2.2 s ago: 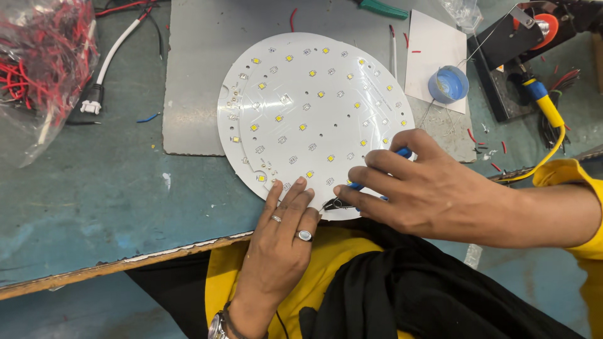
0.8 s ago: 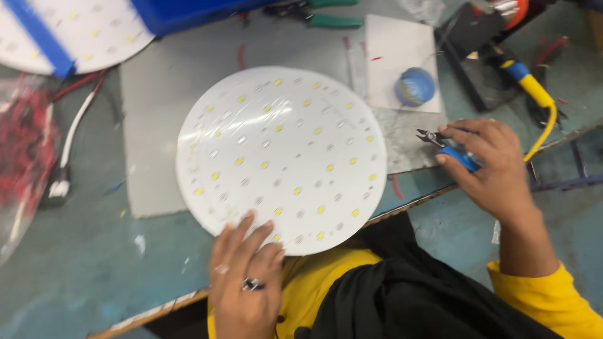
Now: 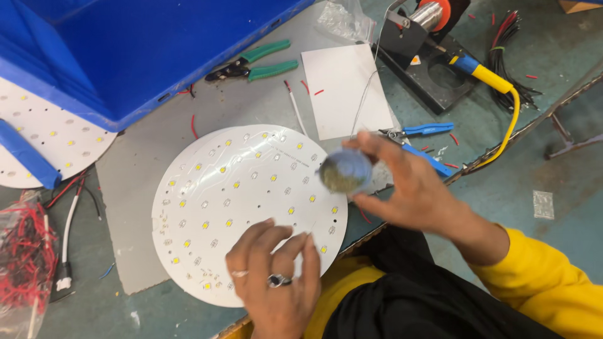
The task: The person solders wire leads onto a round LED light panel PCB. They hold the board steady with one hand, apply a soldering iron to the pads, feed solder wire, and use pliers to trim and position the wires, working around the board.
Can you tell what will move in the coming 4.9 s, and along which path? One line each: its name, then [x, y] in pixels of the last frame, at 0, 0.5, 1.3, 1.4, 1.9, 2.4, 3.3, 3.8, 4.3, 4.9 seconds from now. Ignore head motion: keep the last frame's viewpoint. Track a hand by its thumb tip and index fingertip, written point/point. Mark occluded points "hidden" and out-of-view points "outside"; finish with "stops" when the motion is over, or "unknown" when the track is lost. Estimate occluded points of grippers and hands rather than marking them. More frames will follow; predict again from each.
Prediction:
small blue flux cup: [346, 172] [333, 211] [336, 211] [334, 214] [336, 215] [365, 138] [355, 121] stops
left hand: [304, 239]/[300, 235] [308, 235]/[305, 232] [310, 245]/[304, 239] [311, 245]/[306, 240] [314, 249]/[308, 245] [252, 284]/[247, 281] [237, 310]/[231, 314] [245, 305]/[239, 305] [260, 284]/[256, 279] [270, 265]/[264, 261]
right hand: [354, 195]/[363, 131] [345, 234]/[352, 184] [349, 235]/[355, 175] [348, 239]/[354, 173] [346, 243]/[358, 165] [365, 166]/[391, 90] [517, 36]/[516, 36] unknown

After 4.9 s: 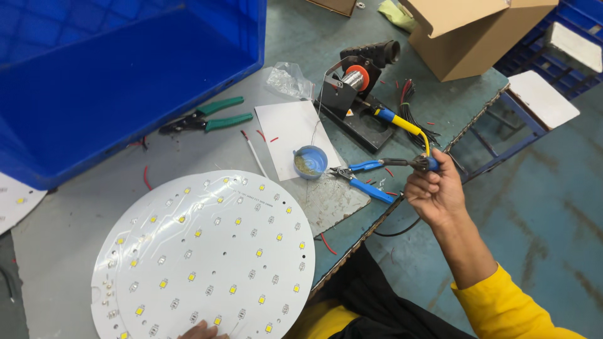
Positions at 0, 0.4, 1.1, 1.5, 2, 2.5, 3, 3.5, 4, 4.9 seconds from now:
blue soldering iron: [426, 164] [436, 182] [403, 179] [399, 177] [398, 172] [395, 165] [401, 157] [412, 149] [409, 157] [406, 155]
left hand: [232, 328]/[225, 325] outside/[215, 337] outside outside outside outside outside outside outside [233, 336]/[229, 336]
right hand: [437, 149]/[433, 166] [434, 182]/[424, 173] [380, 182]/[381, 175] [373, 181]/[374, 174] [374, 178]/[375, 171] [377, 171]/[377, 164] [381, 161]/[381, 156] [410, 147]/[406, 145] [420, 143]/[412, 153] [415, 141]/[417, 158]

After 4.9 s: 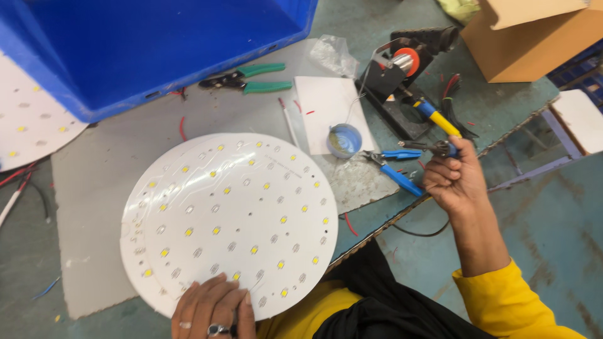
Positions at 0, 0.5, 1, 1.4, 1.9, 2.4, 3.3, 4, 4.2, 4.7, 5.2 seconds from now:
blue soldering iron: [443, 149] [411, 190] [377, 240] [369, 249] [366, 249] [372, 237] [373, 282] [387, 252] [417, 207] [438, 155] [433, 160]
left hand: [245, 295]/[241, 294] [251, 292]/[246, 289] [252, 293]/[245, 292] [252, 302]/[244, 293] [253, 307]/[249, 284] [252, 306]/[250, 282] [252, 308]/[246, 285] [254, 296]/[246, 292] [251, 294]/[244, 293] [248, 294]/[237, 284] [237, 302]/[227, 291]
right hand: [456, 136]/[455, 154] [427, 182]/[420, 181] [357, 248]/[357, 227] [340, 263]/[343, 241] [335, 263]/[339, 243] [340, 249]/[344, 230] [342, 287]/[349, 271] [366, 257]/[372, 238] [407, 207]/[409, 196] [423, 154]/[426, 152] [413, 162]/[417, 157]

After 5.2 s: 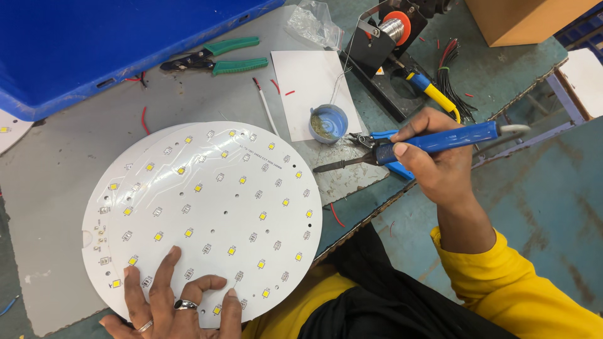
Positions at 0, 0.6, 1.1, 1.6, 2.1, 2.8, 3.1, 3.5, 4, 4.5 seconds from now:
blue soldering iron: [424, 144] [435, 127] [418, 126] [378, 196] [351, 254] [352, 264] [354, 264] [477, 140] [545, 27] [463, 16]
thin silver wire lead: hidden hidden hidden hidden hidden [235, 278] [234, 279] [240, 276] [223, 287] [230, 290]
left hand: [223, 298]/[213, 288] [228, 296]/[215, 286] [234, 291]/[225, 289] [233, 291]/[223, 294] [232, 293]/[223, 293] [233, 292]/[225, 292] [233, 292]/[225, 290] [234, 293]/[224, 287] [211, 290]/[196, 272] [223, 301]/[213, 284]
right hand: [401, 147]/[407, 141] [430, 124]/[428, 124] [429, 108]/[422, 119] [385, 183]/[384, 180] [339, 249]/[343, 230] [340, 256]/[344, 233] [343, 255]/[348, 232] [491, 126]/[499, 127] [553, 12]/[554, 25] [414, 129]/[406, 102]

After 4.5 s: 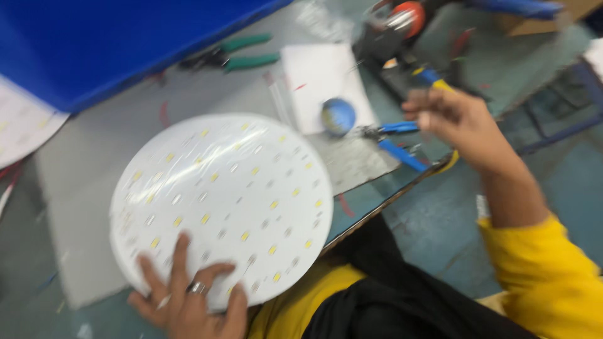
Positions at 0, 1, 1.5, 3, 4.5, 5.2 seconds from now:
blue-handled wire cutters: [394, 139] [267, 237] [253, 243] [253, 242] [403, 140] [403, 140]
left hand: [237, 285]/[227, 269] [241, 286]/[238, 275] [239, 286]/[237, 273] [246, 289]/[241, 283] [193, 303]/[195, 286] [216, 291]/[211, 278]
right hand: [423, 120]/[416, 93] [290, 269]/[249, 255] [280, 250]/[239, 253] [280, 251]/[238, 249] [245, 279]/[238, 271] [246, 272]/[245, 263]

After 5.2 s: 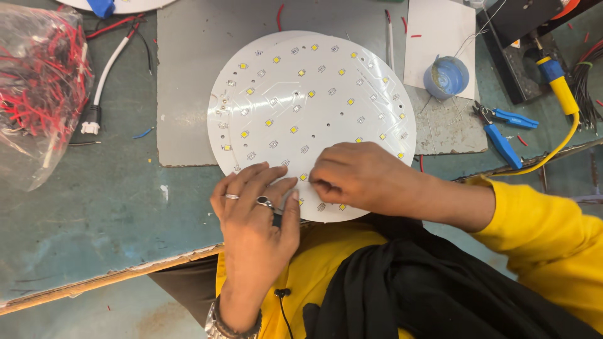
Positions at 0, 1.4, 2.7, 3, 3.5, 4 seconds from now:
small blue flux cup: [446, 77] [446, 77] [474, 173] [474, 175] [468, 168] [465, 161]
left hand: [291, 195]/[291, 182] [466, 144]/[457, 143] [439, 186]/[443, 180] [426, 184]/[437, 175] [418, 181]/[433, 169] [416, 183]/[431, 170]
right hand: [320, 191]/[323, 181] [477, 150]/[477, 146] [457, 203]/[546, 133] [456, 205]/[551, 145] [450, 198]/[542, 138] [448, 191]/[539, 130]

